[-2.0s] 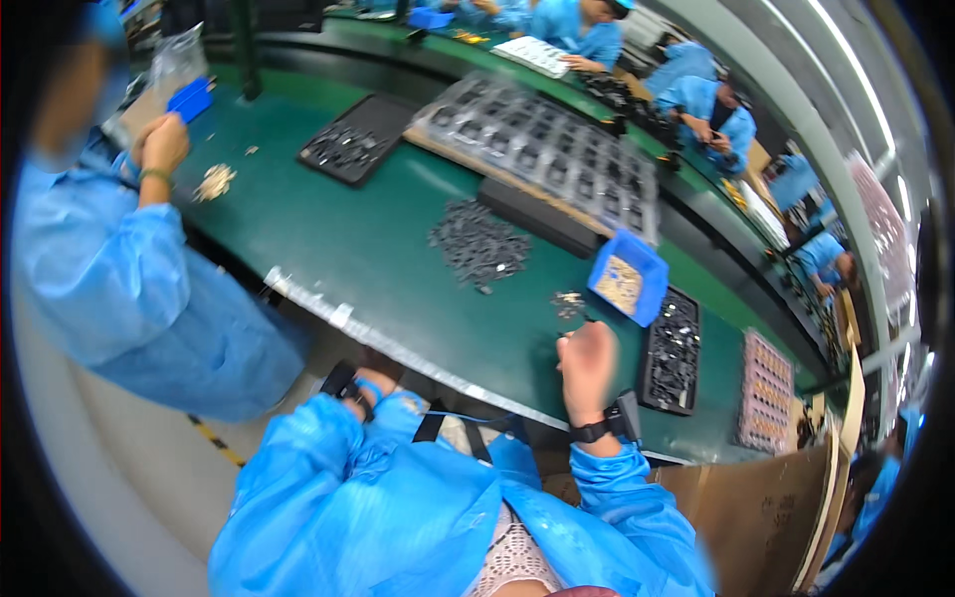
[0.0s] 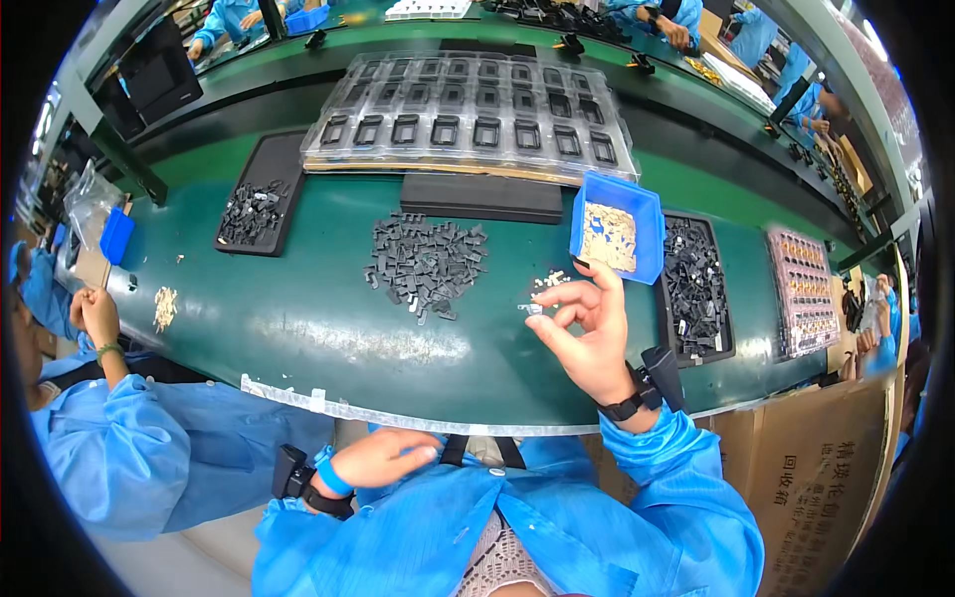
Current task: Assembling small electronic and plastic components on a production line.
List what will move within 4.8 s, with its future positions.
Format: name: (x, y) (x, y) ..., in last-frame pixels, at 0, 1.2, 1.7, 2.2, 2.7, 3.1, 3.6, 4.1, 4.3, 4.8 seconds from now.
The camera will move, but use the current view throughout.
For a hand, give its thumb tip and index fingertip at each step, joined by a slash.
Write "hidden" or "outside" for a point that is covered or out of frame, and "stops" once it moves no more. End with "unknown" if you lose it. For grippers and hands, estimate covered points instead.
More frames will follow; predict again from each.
small black plastic housing: (531, 309) (529, 281) (531, 290) (532, 292) (533, 290) (534, 293) (532, 291) (532, 285) (534, 287) (537, 292)
small black flex strip: (582, 264) (542, 284) (542, 289) (541, 291) (539, 291) (538, 293) (536, 290) (542, 283) (541, 284) hidden
left hand: (439, 460)/(448, 455) (516, 278)/(519, 274) (518, 289)/(518, 284) (519, 291)/(519, 286) (519, 291)/(521, 287) (522, 291)/(522, 289) (523, 292)/(524, 289) (518, 282)/(523, 282) (517, 281)/(523, 282) (523, 286)/(534, 287)
right hand: (539, 321)/(579, 262) (548, 287)/(555, 287) (549, 295)/(557, 294) (548, 296)/(555, 296) (546, 296)/(553, 296) (544, 298)/(554, 298) (541, 295)/(554, 297) (552, 288)/(550, 285) (549, 288)/(541, 291) (550, 287)/(545, 302)

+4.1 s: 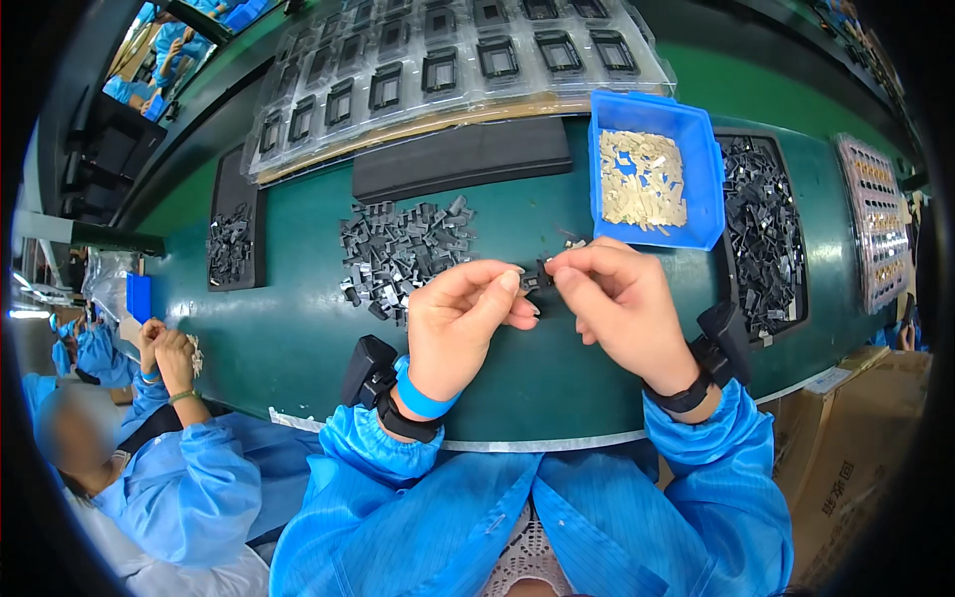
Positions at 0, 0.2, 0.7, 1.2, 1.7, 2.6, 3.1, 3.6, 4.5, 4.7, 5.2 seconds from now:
left hand: (510, 279)/(519, 272) (507, 277)/(519, 272) (513, 288)/(533, 280) (510, 285)/(533, 285) (506, 279)/(525, 273) (515, 306)/(492, 251) (520, 297)/(519, 281) (529, 307)/(528, 284) (540, 295)/(529, 286) (550, 298)/(538, 280) (532, 285)/(531, 287)
right hand: (556, 283)/(557, 272) (550, 287)/(544, 282) (548, 290)/(547, 306) (545, 293)/(546, 303) (552, 289)/(543, 285) (610, 262)/(606, 269) (755, 211)/(752, 214) (559, 286)/(561, 273) (547, 286)/(557, 281) (557, 275)/(561, 273) (559, 288)/(563, 289)

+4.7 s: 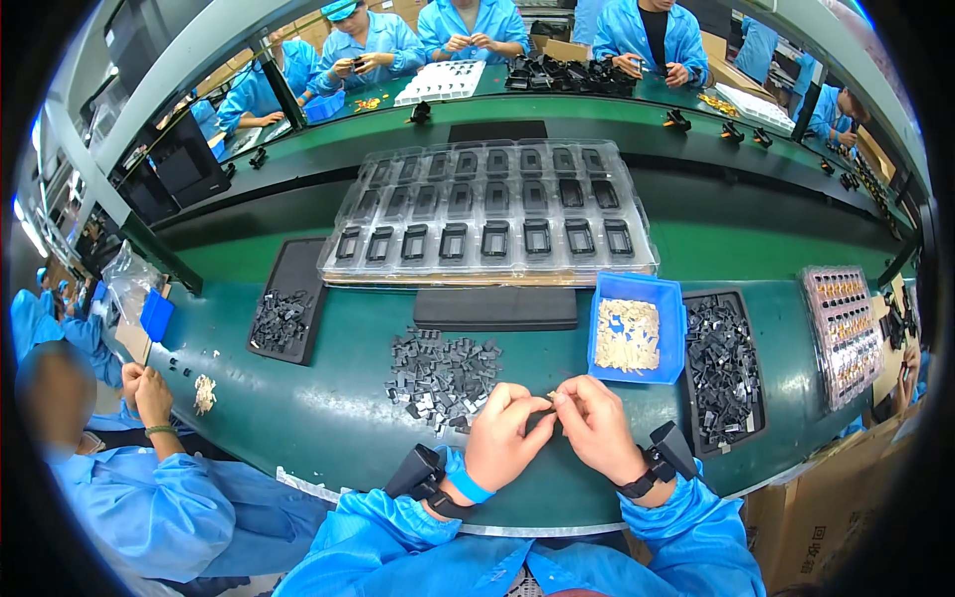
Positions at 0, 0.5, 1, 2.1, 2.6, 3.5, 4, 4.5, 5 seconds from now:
small black flex strip with amber underside: (549, 401) (546, 402) (550, 413) (556, 409) (554, 414) (558, 428) (569, 439) (567, 441) (592, 380)
left hand: (550, 417)/(543, 403) (538, 406)/(537, 408) (540, 416)/(541, 417) (546, 411)/(548, 413) (542, 407)/(547, 421) (544, 415)/(554, 432) (558, 439)/(556, 427) (556, 442)/(554, 431) (541, 415)/(534, 411)
right hand: (558, 400)/(560, 400) (558, 409)/(561, 411) (560, 415)/(563, 414) (597, 387)/(600, 384) (589, 391)/(593, 377) (563, 424)/(564, 414) (561, 433)/(567, 425) (560, 436)/(564, 425) (591, 390)/(596, 389)

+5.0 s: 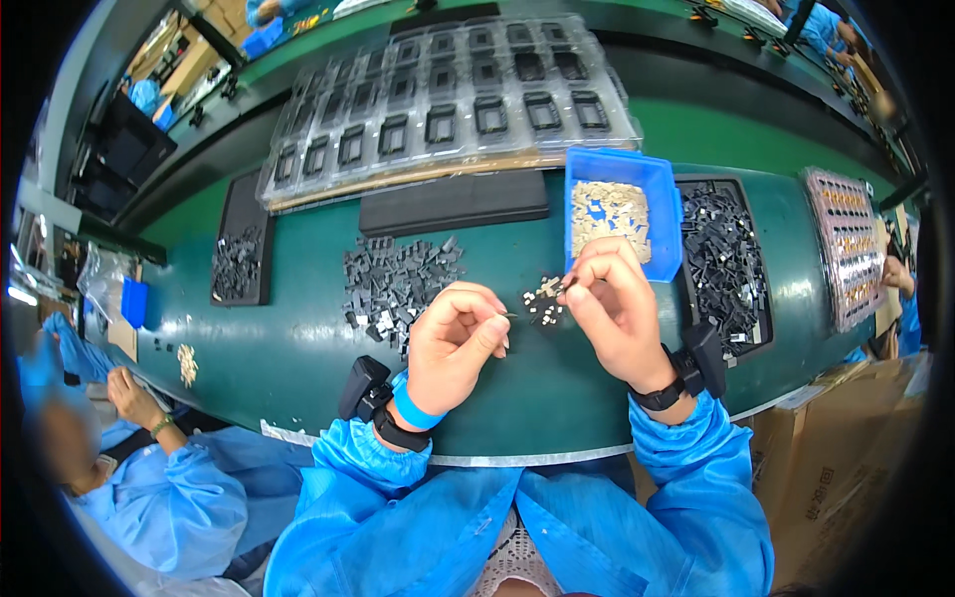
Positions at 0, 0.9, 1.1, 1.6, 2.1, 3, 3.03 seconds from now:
small black flex strip with amber underside: (567, 281) (650, 214) (635, 221) (620, 238) (530, 278) (558, 266) (551, 276)
small black plastic housing: hidden hidden (425, 303) (468, 310) (524, 318) (532, 305) (531, 301)
left hand: (508, 327)/(500, 324) (455, 263)/(447, 250) (450, 308)/(436, 290) (466, 284)/(464, 283) (509, 304)/(510, 295) (512, 308)/(521, 298) (514, 307)/(521, 296)
right hand: (568, 294)/(573, 292) (642, 226)/(639, 232) (629, 231)/(628, 239) (611, 251)/(615, 256) (532, 331)/(534, 282) (546, 316)/(553, 275) (547, 313)/(555, 279)

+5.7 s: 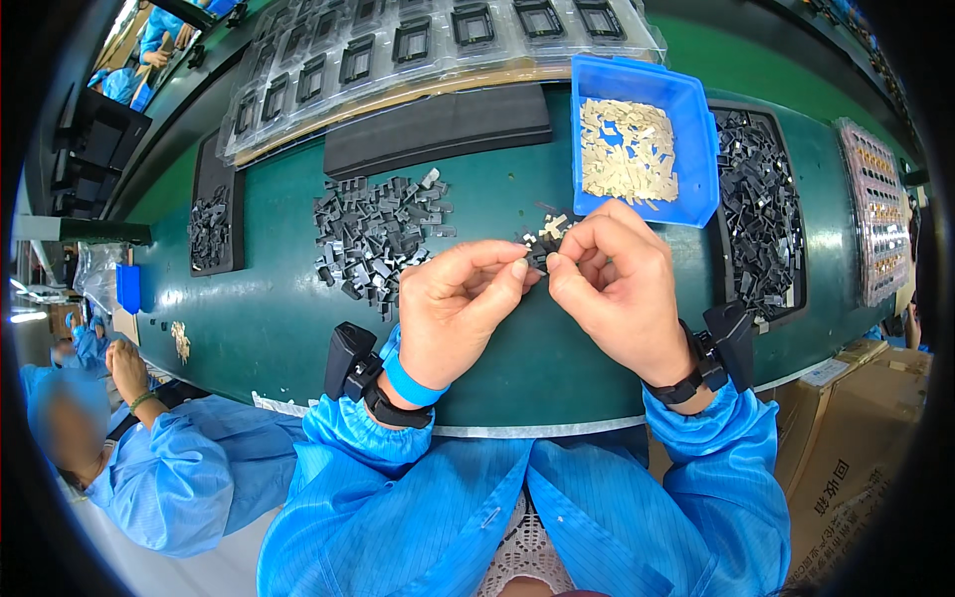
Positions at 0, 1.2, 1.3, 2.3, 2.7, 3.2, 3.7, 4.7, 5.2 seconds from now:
left hand: (519, 271)/(524, 252) (518, 276)/(522, 257) (519, 276)/(523, 257) (516, 275)/(522, 251) (513, 276)/(528, 255) (499, 268)/(520, 251) (498, 264)/(521, 252) (510, 263)/(530, 272) (506, 259)/(524, 257)
right hand: (559, 264)/(570, 263) (551, 265)/(568, 263) (551, 265)/(568, 262) (548, 270)/(548, 264) (552, 272)/(549, 284) (562, 258)/(543, 273) (559, 256)/(540, 274) (545, 259)/(544, 265) (547, 265)/(546, 268)

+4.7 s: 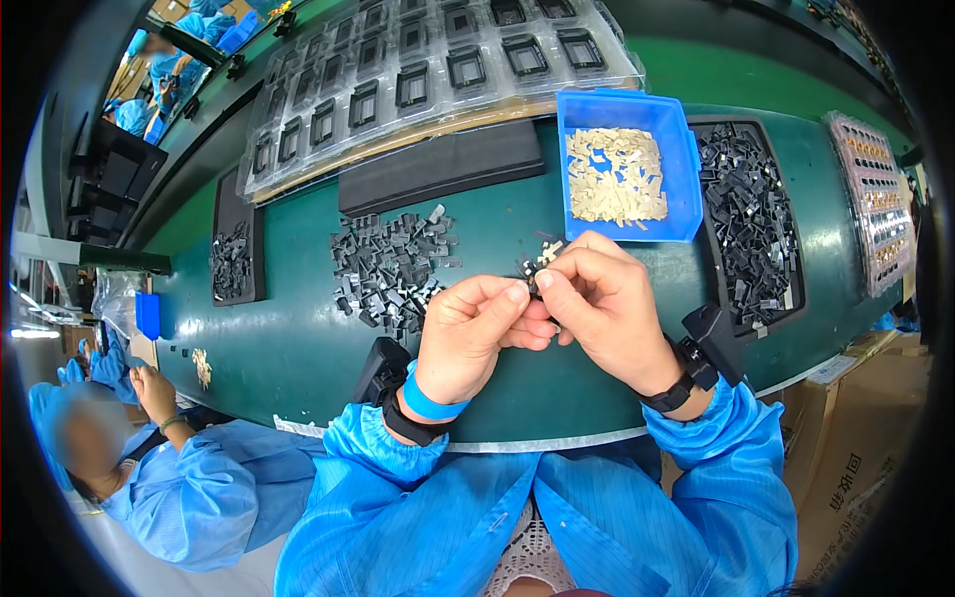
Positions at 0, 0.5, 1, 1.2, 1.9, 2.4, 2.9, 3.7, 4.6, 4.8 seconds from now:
left hand: (511, 286)/(529, 294) (506, 283)/(524, 280) (524, 310)/(498, 266) (523, 316)/(497, 277) (513, 302)/(496, 263) (512, 280)/(513, 268) (520, 293)/(520, 279) (526, 282)/(536, 293) (537, 304)/(537, 303) (536, 301)/(536, 301)
right hand: (541, 281)/(542, 287) (543, 286)/(543, 289) (546, 289)/(545, 298) (537, 283)/(543, 297) (749, 194)/(742, 202) (596, 290)/(601, 278) (563, 291)/(564, 276) (553, 297)/(544, 284) (553, 299)/(557, 293) (553, 299)/(554, 288)

